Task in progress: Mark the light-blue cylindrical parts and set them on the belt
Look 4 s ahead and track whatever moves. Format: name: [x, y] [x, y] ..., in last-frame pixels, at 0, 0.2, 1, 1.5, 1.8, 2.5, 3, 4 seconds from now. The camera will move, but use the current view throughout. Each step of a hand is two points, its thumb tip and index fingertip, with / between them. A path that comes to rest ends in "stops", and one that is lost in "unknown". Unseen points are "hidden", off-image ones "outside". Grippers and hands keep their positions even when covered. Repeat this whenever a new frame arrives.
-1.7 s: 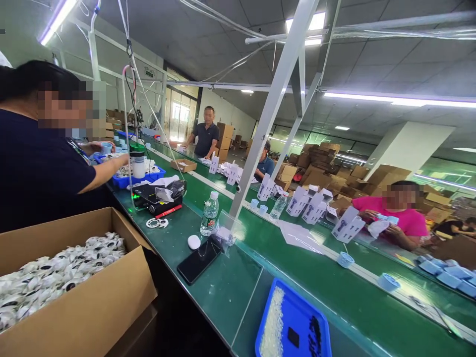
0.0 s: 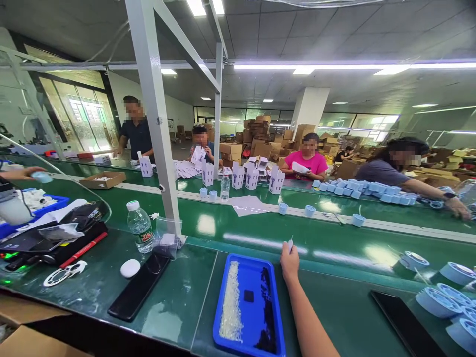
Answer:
small pale marker pen: [290, 244] [291, 248] [281, 243] [279, 243] stops
right hand: [283, 240]/[284, 249] [285, 244]/[285, 253] [276, 240]/[274, 246] [272, 241]/[272, 249] [273, 241]/[275, 253] stops

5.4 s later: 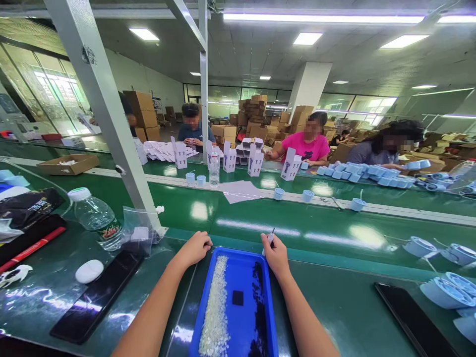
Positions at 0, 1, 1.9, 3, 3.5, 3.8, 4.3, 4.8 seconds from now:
left hand: [207, 245]/[210, 250] [206, 247]/[210, 252] [199, 250]/[211, 250] [197, 254]/[204, 248] [199, 253]/[205, 250] [200, 254]/[205, 251] [202, 252]/[209, 252] [211, 243]/[209, 244]

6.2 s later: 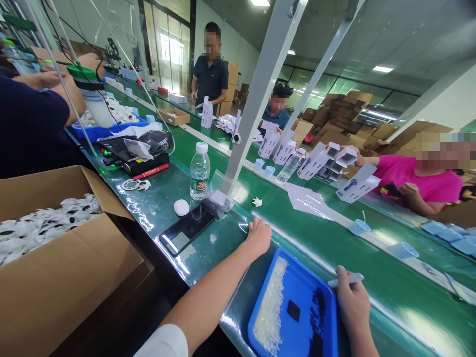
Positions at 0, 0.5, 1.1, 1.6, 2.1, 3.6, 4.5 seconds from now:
small white plastic part with dark centre: [257, 201] [257, 201] [257, 201] [257, 201] [257, 201] [293, 210] [285, 214]
left hand: [266, 233]/[267, 236] [266, 233]/[268, 236] [270, 229]/[268, 230] [268, 226]/[260, 226] [272, 227]/[261, 229] [274, 201]/[277, 207] [266, 209]/[267, 202]
right hand: [338, 269]/[337, 276] [337, 268]/[336, 274] [338, 266]/[334, 274] [341, 267]/[334, 273] [345, 267]/[334, 272] stops

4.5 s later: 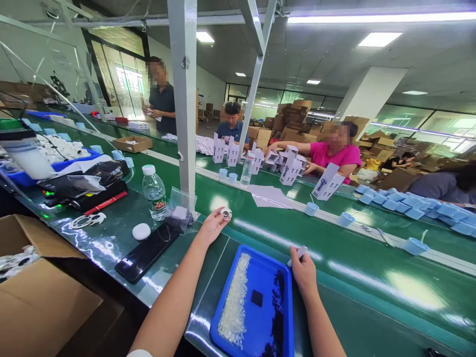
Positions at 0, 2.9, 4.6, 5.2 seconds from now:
left hand: [223, 214]/[224, 207] [103, 283]/[112, 278] unknown

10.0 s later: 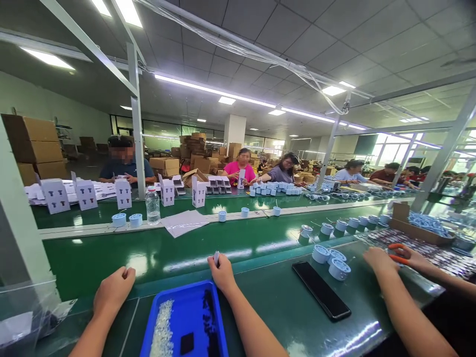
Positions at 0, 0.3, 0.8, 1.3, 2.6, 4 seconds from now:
left hand: [132, 269]/[125, 282] [131, 269]/[127, 283] [130, 270]/[128, 283] [133, 280]/[127, 276] [70, 340]/[73, 336] [112, 330]/[112, 334]
right hand: [210, 257]/[212, 265] [210, 259]/[212, 267] [208, 258]/[211, 268] [203, 268]/[210, 275] [206, 268]/[211, 273] [208, 267]/[213, 272]

